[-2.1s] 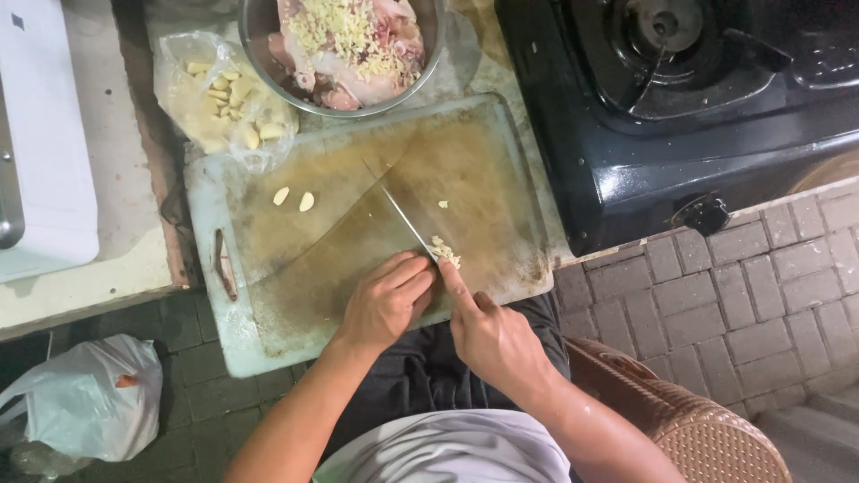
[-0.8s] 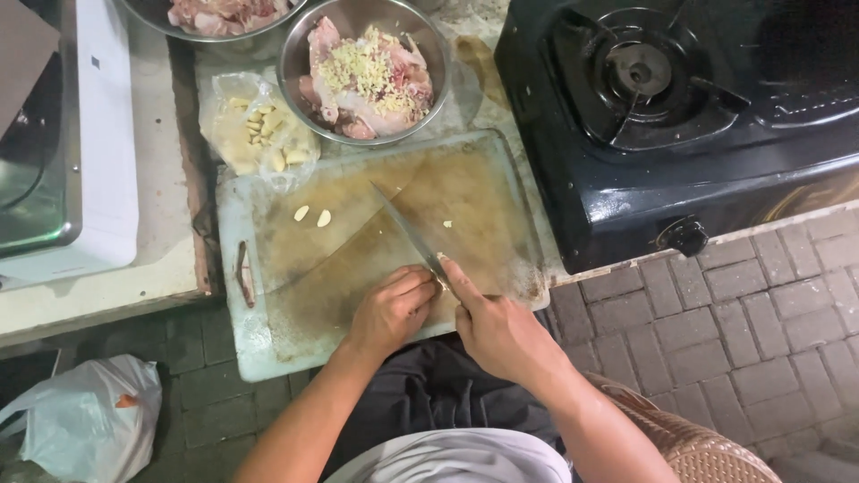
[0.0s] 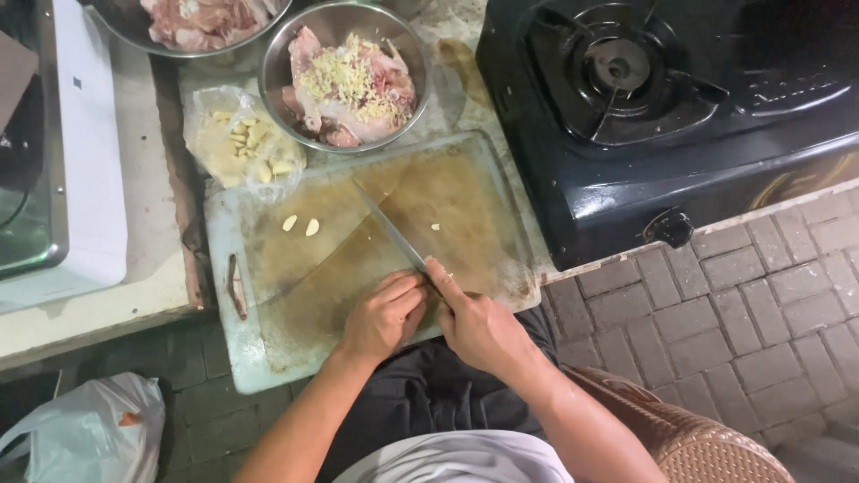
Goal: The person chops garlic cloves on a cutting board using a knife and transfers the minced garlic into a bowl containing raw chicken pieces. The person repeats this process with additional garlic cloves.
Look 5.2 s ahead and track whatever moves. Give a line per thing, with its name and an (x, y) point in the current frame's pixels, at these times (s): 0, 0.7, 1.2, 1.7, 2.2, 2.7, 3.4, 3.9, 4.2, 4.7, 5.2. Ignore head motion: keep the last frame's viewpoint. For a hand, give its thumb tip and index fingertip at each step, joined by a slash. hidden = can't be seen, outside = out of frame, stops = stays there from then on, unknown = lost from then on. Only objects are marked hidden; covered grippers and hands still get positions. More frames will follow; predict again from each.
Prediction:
minced garlic: (435, 267) (435, 267) (435, 268) (435, 268) (438, 273) (436, 295) (436, 293) (436, 275) (438, 270) (437, 295) (435, 270)
right hand: (450, 309)/(431, 260) (454, 323)/(438, 270) (454, 311)/(433, 259) (459, 326)/(439, 272) (445, 314)/(427, 267) (456, 320)/(437, 269) (452, 306)/(431, 258) (461, 322)/(440, 272) (454, 315)/(435, 267) (457, 309)/(434, 261) (458, 320)/(435, 269)

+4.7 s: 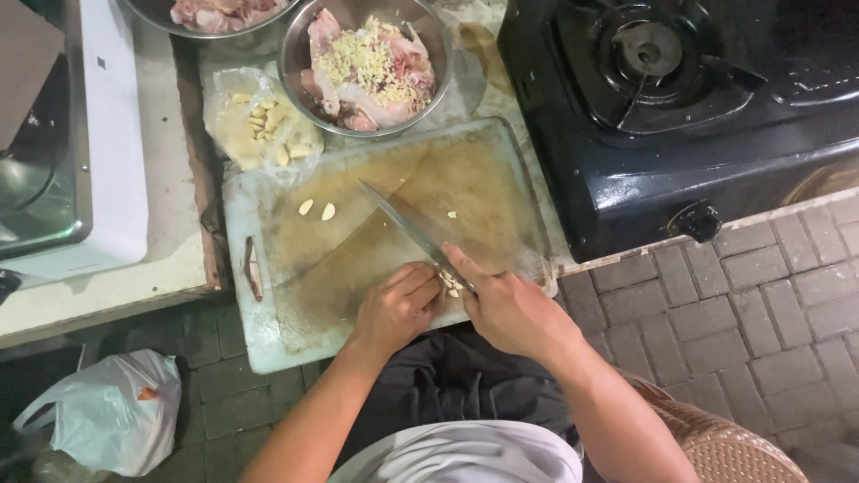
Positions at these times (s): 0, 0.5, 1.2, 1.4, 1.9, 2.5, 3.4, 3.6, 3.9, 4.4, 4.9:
kitchen knife: (424, 243) (424, 246) (425, 243) (427, 251) (420, 243) (426, 250) (432, 260) (429, 255) (432, 254) (430, 259) (418, 254)
minced garlic: (451, 283) (450, 258) (453, 283) (450, 271) (455, 259) (450, 277) (449, 262) (452, 260) (451, 272) (449, 279) (449, 265)
left hand: (435, 284)/(442, 284) (441, 287)/(445, 283) (434, 284)/(440, 287) (434, 284)/(442, 287) (443, 288)/(442, 290) (444, 289)/(448, 286) (447, 290)/(441, 295) (447, 291)/(436, 301) (447, 294)/(444, 299) (442, 292)/(437, 298) (438, 295)/(422, 306)
right hand: (472, 298)/(449, 248) (472, 309)/(449, 257) (472, 301)/(448, 251) (476, 310)/(452, 256) (462, 306)/(443, 256) (480, 310)/(456, 264) (485, 324)/(464, 274) (472, 315)/(453, 266) (481, 316)/(462, 266) (472, 319)/(455, 267) (455, 326)/(445, 272)

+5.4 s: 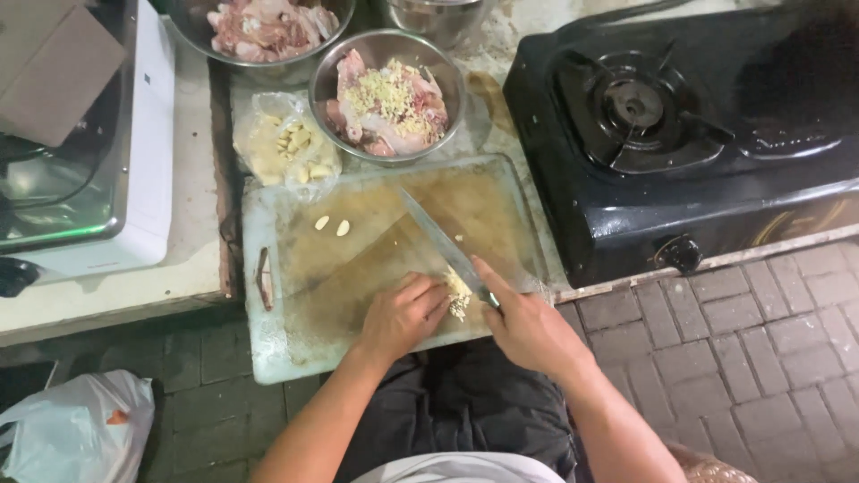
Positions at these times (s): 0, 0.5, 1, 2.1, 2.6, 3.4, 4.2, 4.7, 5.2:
kitchen knife: (451, 254) (453, 263) (441, 265) (436, 266) (428, 255) (446, 257) (439, 254) (439, 256) (451, 257)
left hand: (450, 293)/(445, 300) (447, 283)/(450, 286) (449, 286)/(447, 294) (441, 299)/(436, 304) (443, 304)/(439, 304) (450, 288)/(447, 289) (440, 296)/(439, 293) (436, 292)/(427, 300) (439, 303)/(437, 295)
right hand: (490, 315)/(476, 266) (486, 330)/(473, 281) (477, 324)/(467, 281) (471, 333)/(463, 287) (464, 322)/(454, 277) (475, 320)/(470, 278) (465, 331)/(462, 277) (460, 339)/(459, 276) (485, 315)/(476, 261)

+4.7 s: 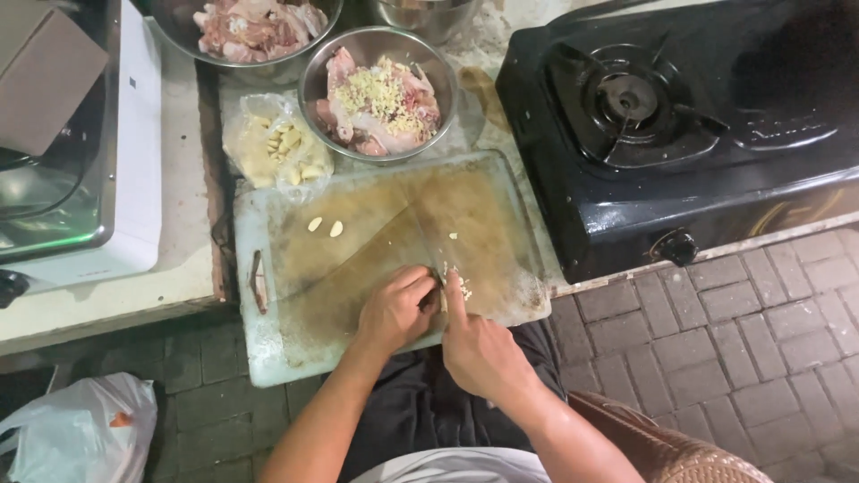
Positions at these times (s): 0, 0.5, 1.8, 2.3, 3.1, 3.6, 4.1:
kitchen knife: (432, 255) (445, 256) (434, 261) (411, 264) (552, 350) (547, 329) (474, 316)
minced garlic: (458, 287) (452, 290) (453, 289) (458, 320) (458, 320) (469, 315) hidden
left hand: (431, 290)/(422, 299) (434, 302)/(431, 294) (438, 302)/(427, 307) (447, 314)/(466, 293) (472, 283)/(481, 280) (466, 273)/(468, 258) (462, 274)/(434, 241)
right hand: (456, 337)/(453, 274) (480, 313)/(470, 258) (447, 336)/(456, 279) (478, 348)/(491, 319) (612, 430)/(630, 389) (579, 379)/(565, 362) (487, 369)/(480, 343)

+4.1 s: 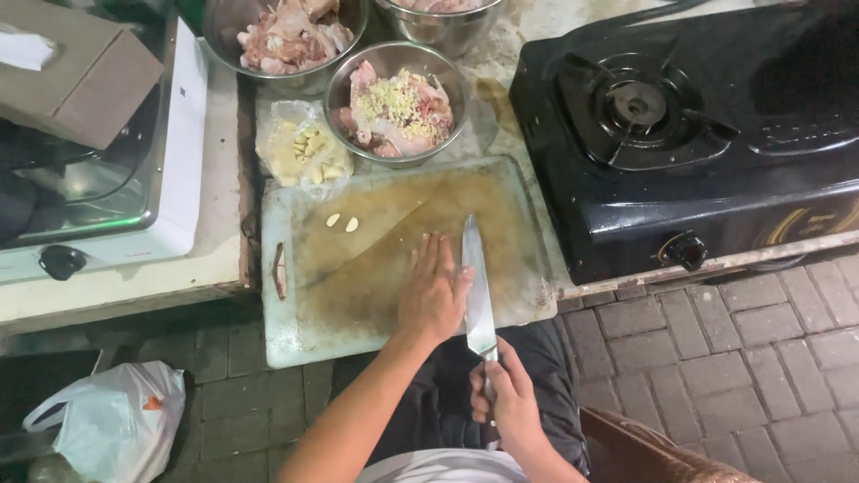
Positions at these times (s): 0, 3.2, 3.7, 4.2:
kitchen knife: (479, 309) (514, 316) (539, 303) (526, 304)
pair of peeled garlic cloves: (342, 223) (357, 221) (413, 233) (413, 233)
left hand: (467, 264)/(443, 234) (364, 224)/(364, 235) (323, 153)/(322, 151) (302, 169)/(333, 175)
right hand: (490, 360)/(484, 336) (530, 389)/(528, 350) (543, 373)/(537, 353) (538, 381)/(541, 342)

